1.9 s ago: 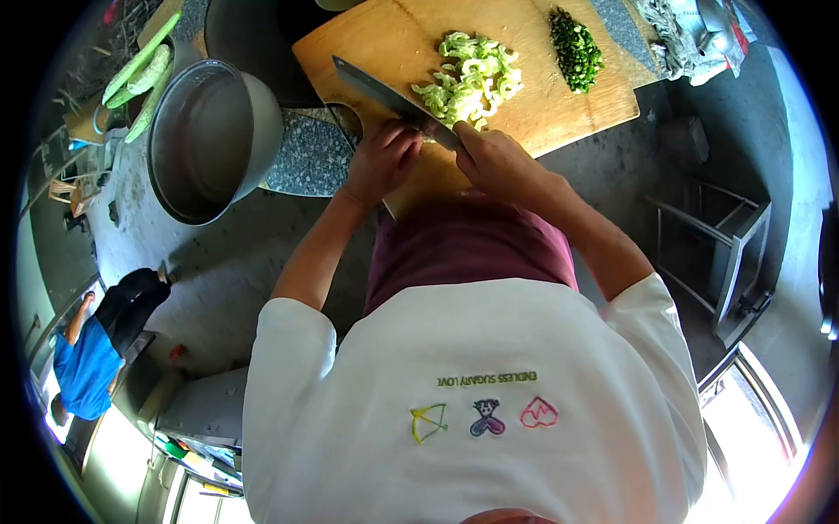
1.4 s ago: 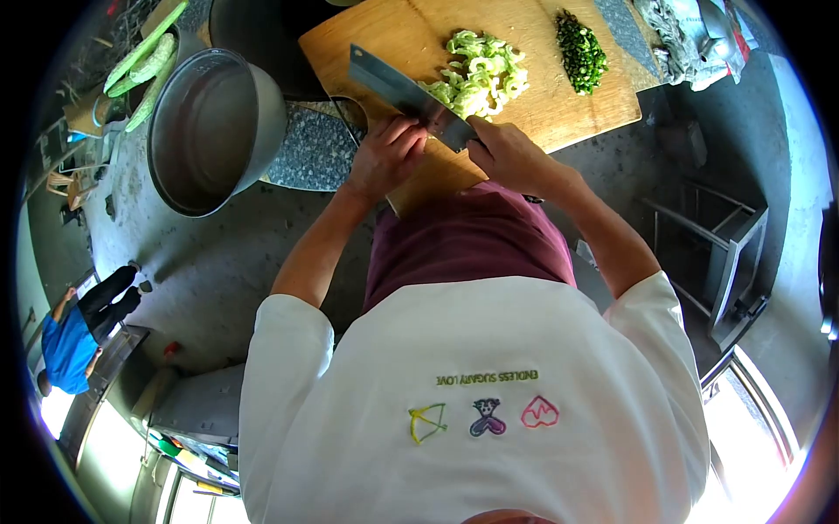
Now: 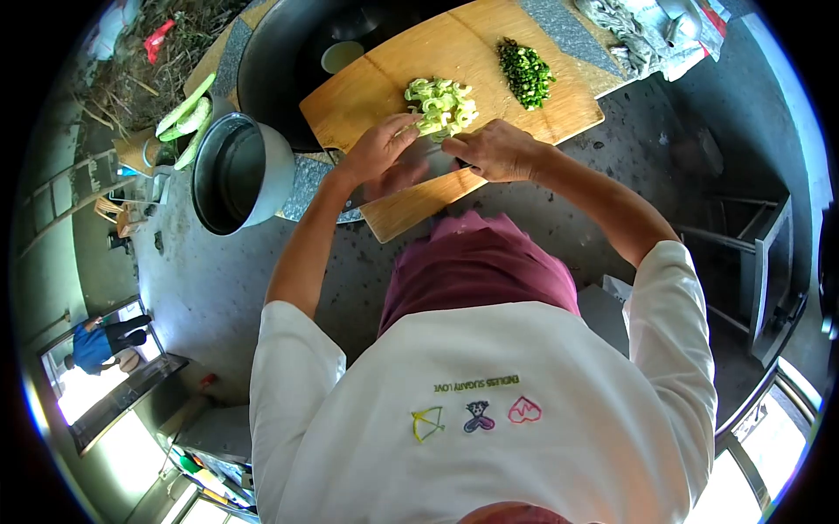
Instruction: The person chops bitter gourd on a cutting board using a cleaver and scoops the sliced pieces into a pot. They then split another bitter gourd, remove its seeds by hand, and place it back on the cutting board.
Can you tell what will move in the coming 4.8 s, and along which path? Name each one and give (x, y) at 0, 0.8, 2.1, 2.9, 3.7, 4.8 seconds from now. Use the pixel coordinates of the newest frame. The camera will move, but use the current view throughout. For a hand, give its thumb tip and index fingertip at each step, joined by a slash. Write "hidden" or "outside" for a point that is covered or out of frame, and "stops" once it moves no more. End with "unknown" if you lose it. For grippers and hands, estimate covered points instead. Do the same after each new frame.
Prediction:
steel cleaver with black handle: (417, 165) (484, 136) (456, 145) (411, 119) (225, 146) (444, 112)
pile of pale green bitter gourd slices: (439, 109) (424, 123) (433, 117) (393, 75) (237, 146) (236, 185)
left hand: (415, 132)/(420, 117) (348, 111)/(336, 94) (463, 96)/(458, 70) (406, 60)/(399, 38) (210, 155)/(200, 152) (206, 147)/(201, 145)
right hand: (471, 162)/(456, 145) (539, 191)/(537, 171) (450, 170)/(454, 176) (413, 148)/(418, 151) (245, 166)/(250, 165) (477, 139)/(484, 133)

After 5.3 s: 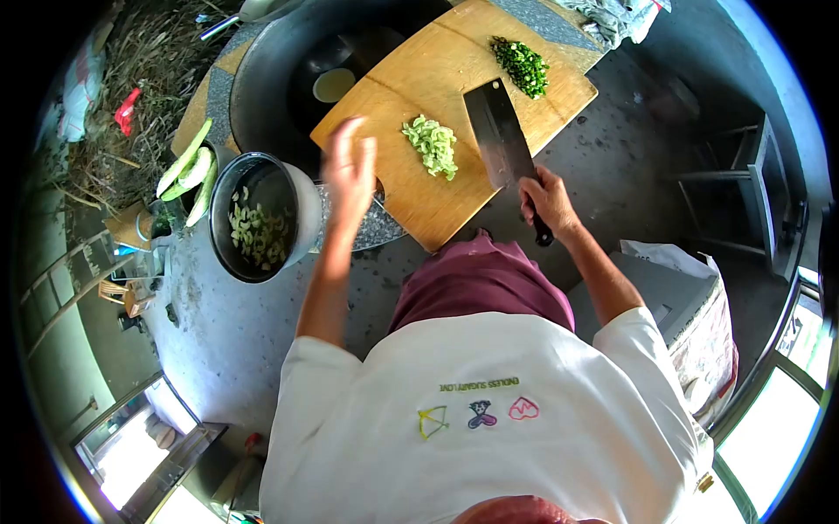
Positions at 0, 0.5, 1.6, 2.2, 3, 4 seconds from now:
steel cleaver with black handle: (505, 151) (463, 173) (300, 185) (284, 164) (406, 128) (494, 126)
small pile of bitter gourd slices: (431, 145) (436, 141) (264, 164) hidden hidden hidden
long pale green bitter gourd: (185, 157) (185, 157) (185, 157) (185, 157) (183, 159) (376, 144)
left hand: (369, 139)/(360, 120) (456, 140)/(430, 111) (271, 151)/(260, 149) (264, 195)/(253, 189) (197, 149)/(194, 137) (378, 137)/(376, 138)
right hand: (523, 181)/(527, 189) (467, 209)/(469, 213) (324, 210)/(327, 213) (312, 188)/(318, 190) (428, 170)/(430, 172) (515, 182)/(520, 182)

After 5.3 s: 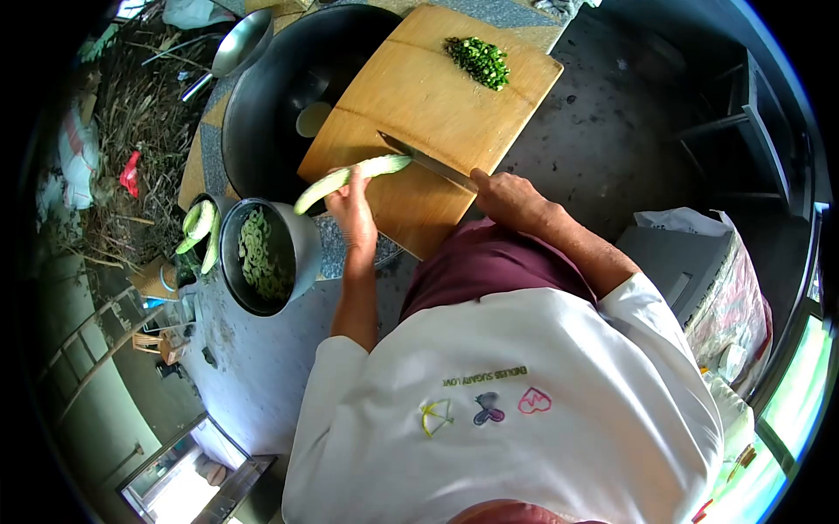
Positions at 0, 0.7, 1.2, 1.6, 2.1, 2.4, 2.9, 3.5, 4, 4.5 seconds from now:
steel cleaver with black handle: (439, 168) (482, 117) (496, 98) (502, 84) (546, 76) (546, 80) (515, 87) (495, 100) (502, 113) (438, 124)
long pale green bitter gourd: (349, 174) (385, 150) (387, 145) (387, 145) (387, 145) (387, 145) (405, 145) (451, 152) (430, 167) (410, 176)
left hand: (355, 166)/(350, 168) (390, 150)/(368, 129) (401, 146)/(403, 142) (395, 152)/(392, 154) (217, 86)/(210, 90) (346, 135)/(335, 133) (392, 145)/(403, 129) (423, 159)/(423, 137) (397, 169)/(404, 154) (397, 187)/(398, 166)
right hand: (484, 194)/(483, 184) (516, 158)/(523, 155) (534, 141)/(536, 140) (541, 128)/(539, 128) (573, 118)/(574, 122) (573, 124)/(575, 129) (544, 130)/(545, 133) (517, 138)/(523, 137) (524, 157)/(530, 156) (477, 158)/(472, 147)

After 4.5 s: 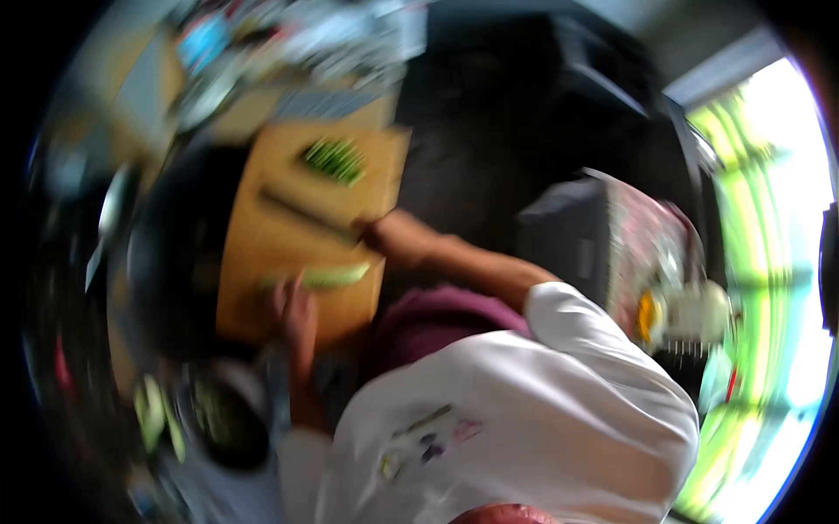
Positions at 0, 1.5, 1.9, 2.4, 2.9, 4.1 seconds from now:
steel cleaver with black handle: (321, 221) (286, 243) (277, 246) (302, 254) (270, 205) (290, 205)
long pale green bitter gourd: (315, 278) (300, 259) (306, 258) (303, 262) (309, 252) (296, 246)
left hand: (306, 291)/(299, 272) (296, 265)/(291, 258) (297, 265)/(292, 260) (299, 269)/(295, 262) (300, 277)/(295, 272) (289, 275)/(297, 271)
right hand: (365, 239)/(357, 230) (325, 238)/(331, 232) (314, 240)/(316, 235) (349, 261)/(354, 255) (321, 216)/(322, 201) (321, 238)/(316, 243)

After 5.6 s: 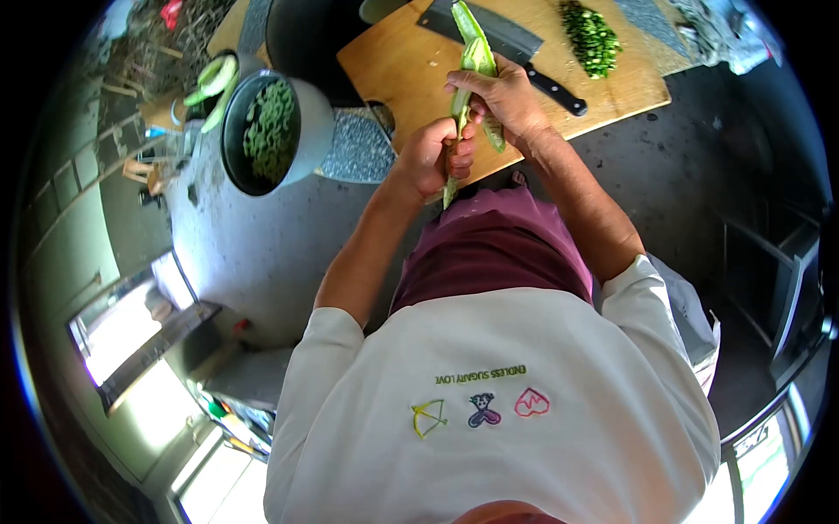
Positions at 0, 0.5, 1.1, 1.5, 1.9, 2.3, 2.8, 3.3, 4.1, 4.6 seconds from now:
long pale green bitter gourd: (469, 89) (372, 129) (227, 250) (208, 259) (169, 211) (169, 189) (154, 197) (149, 213) (141, 232) (140, 258)
handful of bitter gourd seeds and pith: hidden hidden hidden (248, 295) (198, 248) hidden hidden hidden hidden (144, 253)
left hand: (460, 131)/(468, 130) (390, 192)/(403, 182) (263, 279)/(261, 281) (243, 284)/(238, 277) (191, 235)/(195, 228) (175, 204)/(184, 202) (159, 199)/(165, 200) (153, 210)/(158, 208) (145, 222)/(144, 222) (142, 251)/(141, 249)
right hand: (450, 76)/(460, 71) (337, 146)/(344, 133) (212, 259)/(214, 249) (194, 267)/(197, 260) (159, 205)/(161, 203) (157, 183)/(162, 184) (144, 203)/(145, 201) (140, 218)/(142, 216) (137, 238)/(139, 235) (136, 263)/(138, 261)

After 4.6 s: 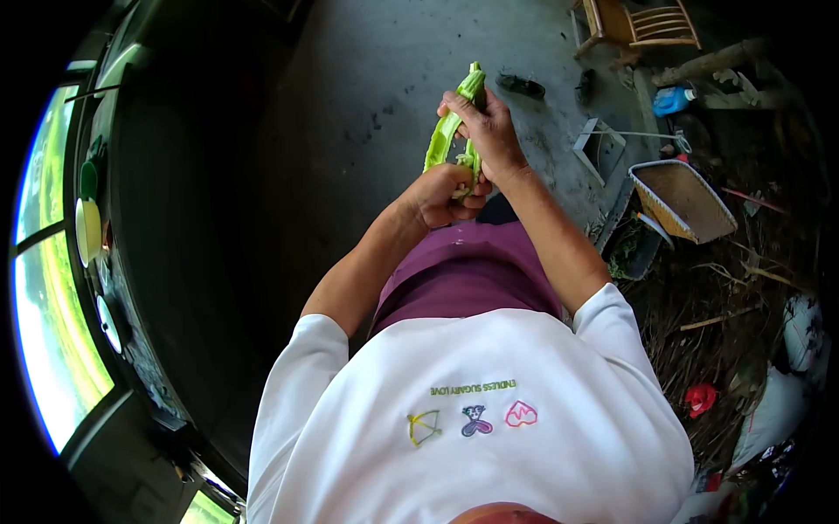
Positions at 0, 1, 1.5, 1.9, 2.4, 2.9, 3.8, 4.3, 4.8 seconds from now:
long pale green bitter gourd: (459, 124) outside outside hidden hidden hidden outside outside outside
handful of bitter gourd seeds and pith: (461, 191) outside outside outside hidden hidden outside hidden hidden
left hand: (478, 180)/(488, 176) outside outside unknown
right hand: (451, 93)/(454, 98) outside unknown

